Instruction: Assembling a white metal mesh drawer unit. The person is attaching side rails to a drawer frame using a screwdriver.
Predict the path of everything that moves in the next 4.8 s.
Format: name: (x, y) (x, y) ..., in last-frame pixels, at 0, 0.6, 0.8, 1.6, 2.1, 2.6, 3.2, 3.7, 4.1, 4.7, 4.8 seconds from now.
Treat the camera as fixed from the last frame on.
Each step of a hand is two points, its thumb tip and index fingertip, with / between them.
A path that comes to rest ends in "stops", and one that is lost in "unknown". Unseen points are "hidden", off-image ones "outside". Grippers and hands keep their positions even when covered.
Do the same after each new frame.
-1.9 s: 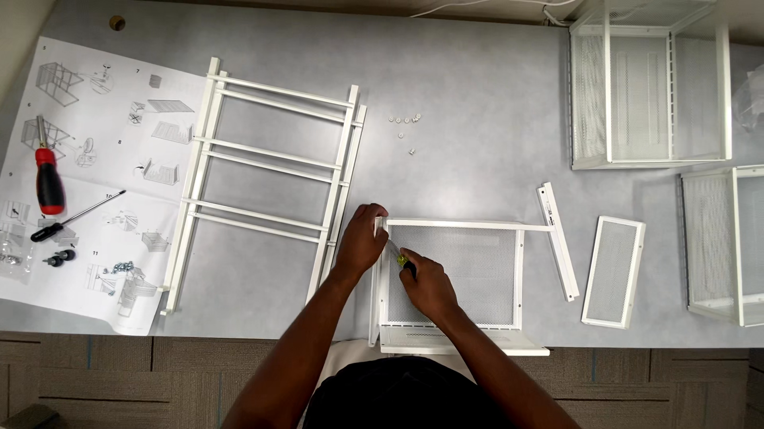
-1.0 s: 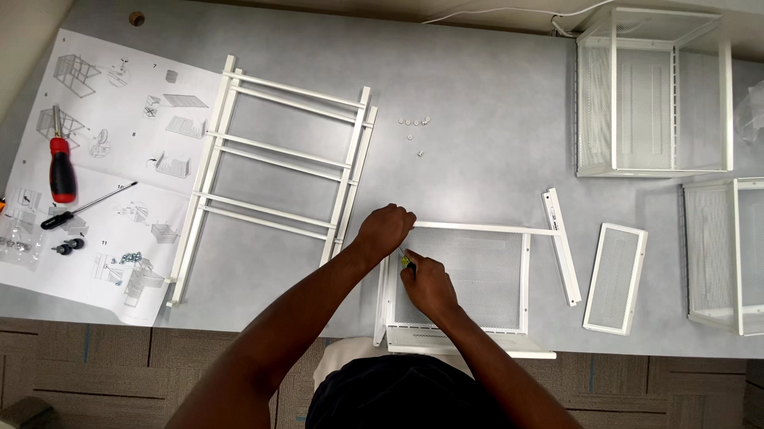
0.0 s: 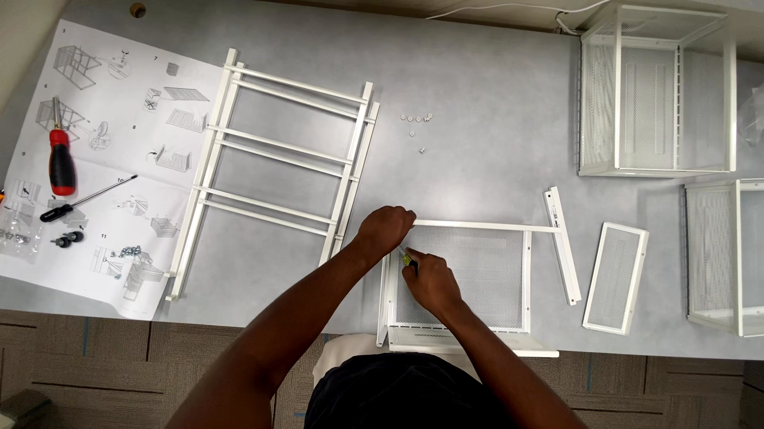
white folding mesh drawer body: (462, 280) (462, 281) (462, 281) (461, 282) (457, 285) (456, 282) (457, 279) (455, 279) (453, 278) (452, 277) (448, 274)
right hand: (412, 267)/(407, 252) (413, 269)/(408, 254) (412, 270)/(408, 255) (412, 273)/(404, 259) (405, 281)/(405, 272) (399, 280)/(402, 268) (409, 272)/(399, 256) (409, 272)/(398, 255) (408, 271)/(398, 254) (400, 284)/(392, 264) (397, 284)/(391, 266)

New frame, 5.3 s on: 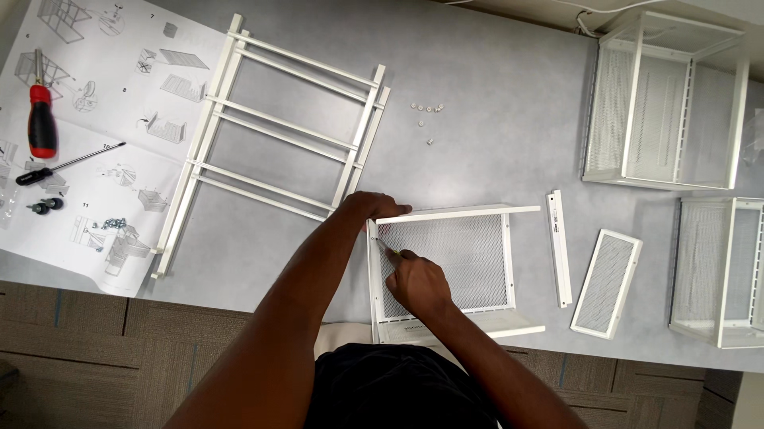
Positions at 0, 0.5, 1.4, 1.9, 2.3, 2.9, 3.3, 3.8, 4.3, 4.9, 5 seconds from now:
black and green screwdriver: (395, 257) (394, 256) (393, 253) (393, 253) (391, 252) (384, 248) stops
right hand: (397, 273)/(387, 253) (398, 271)/(386, 253) (396, 268)/(386, 250) (398, 269)/(384, 251) (394, 268)/(385, 250) (389, 268)/(386, 252) (384, 269)/(386, 253) (387, 264)/(389, 254) (384, 264)/(377, 250) (385, 269)/(384, 254) (382, 271)/(382, 254)

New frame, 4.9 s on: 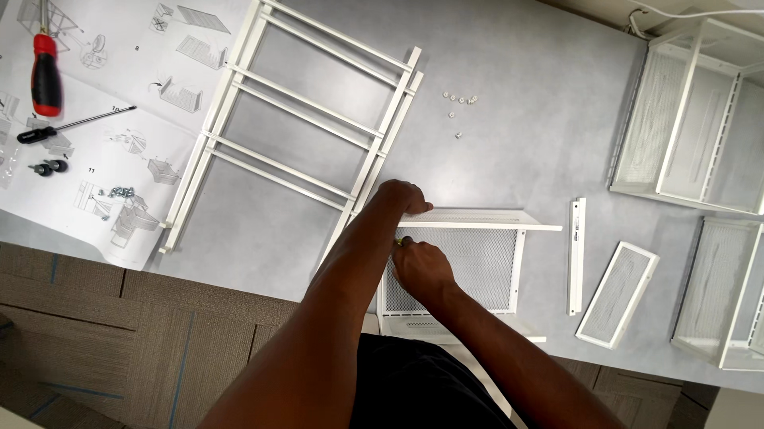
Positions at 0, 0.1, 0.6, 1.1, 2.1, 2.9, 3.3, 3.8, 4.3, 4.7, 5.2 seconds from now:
white folding mesh drawer body: (452, 266) (451, 267) (451, 265) (453, 259) (470, 265) (470, 264) (471, 264) (469, 263) (466, 268) stops
small white mesh panel: (381, 285) (379, 284) (379, 278) (381, 269) (395, 266) stops
black and green screwdriver: (399, 242) (397, 242) (402, 243) (412, 254) (435, 262) (414, 263) (414, 261) (423, 249) stops
left hand: (431, 206)/(413, 201) (431, 207)/(412, 202) (433, 205)/(413, 199) (409, 201)/(404, 207) (402, 204)/(408, 213) (396, 217)/(404, 217) (397, 218)/(405, 218) (397, 218)/(408, 221) (397, 220)/(407, 218) stops
right hand: (399, 265)/(399, 249) (395, 267)/(395, 249) (402, 266)/(398, 248) (420, 270)/(411, 244) (437, 270)/(433, 246) (417, 268)/(412, 241) (418, 267)/(412, 240) (428, 260)/(413, 237) (428, 260)/(414, 242) (424, 254)/(412, 237) (421, 253)/(412, 238)

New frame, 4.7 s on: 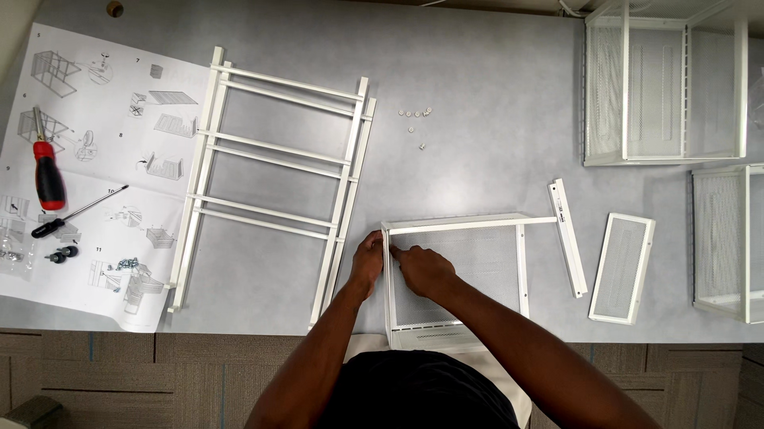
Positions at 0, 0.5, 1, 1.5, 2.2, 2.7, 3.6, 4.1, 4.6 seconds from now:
black and green screwdriver: (403, 255) (404, 260) (408, 266) (408, 270) (416, 271) (406, 272) (404, 262) (402, 260) (408, 267)
left hand: (380, 235)/(390, 232) (380, 237)/(388, 234) (378, 243)/(386, 241) (379, 250)/(384, 246) (379, 249)/(385, 249) (381, 249)/(386, 250) (377, 246)/(384, 243) stops

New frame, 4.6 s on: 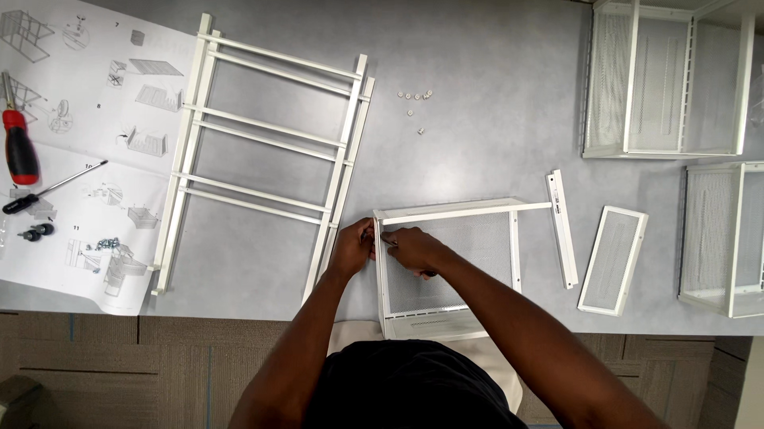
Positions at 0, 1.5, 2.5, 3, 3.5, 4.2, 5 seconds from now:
small white mesh panel: (381, 274) (381, 273) (383, 272) (383, 270) (363, 236) (372, 221) (371, 221)
black and green screwdriver: (403, 255) (410, 262) (401, 259) (423, 268) (447, 283) (469, 277) (488, 278)
small white screw: hidden hidden hidden (375, 231) (372, 203) (368, 159) (390, 101)
left hand: (376, 235)/(381, 227) (376, 236)/(384, 225) (376, 234)/(384, 225) (373, 231)/(378, 229) (370, 172)/(372, 171) (365, 161)/(371, 160) (397, 116)/(397, 100)
right hand: (390, 247)/(383, 240) (400, 253)/(391, 239) (390, 251)/(386, 238) (412, 268)/(403, 248) (436, 280)/(431, 258) (460, 279)/(455, 272) (482, 284)/(478, 276)

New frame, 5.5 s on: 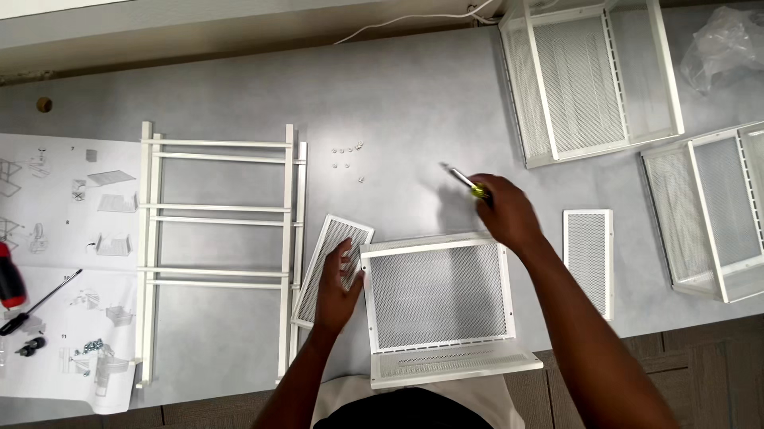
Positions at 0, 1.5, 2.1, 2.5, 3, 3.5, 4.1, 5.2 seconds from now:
white folding mesh drawer body: (438, 294) (437, 290) (428, 301) (424, 298) (427, 297) (424, 298) (441, 306) (515, 380)
black and green screwdriver: (476, 191) (431, 200) stops
left hand: (357, 271)/(349, 241) (372, 311)/(371, 300) (401, 392)/(377, 357) (378, 375)/(375, 336) (371, 367)/(343, 333) (364, 368)/(332, 333) (365, 400)/(369, 375) (394, 413)/outside
right hand: (479, 197)/(475, 172) (513, 336)/(549, 324) (506, 341)/(508, 315) (511, 330)/(514, 321) (521, 313)/(530, 308) (525, 312)/(522, 310) (577, 353)/(594, 313) outside

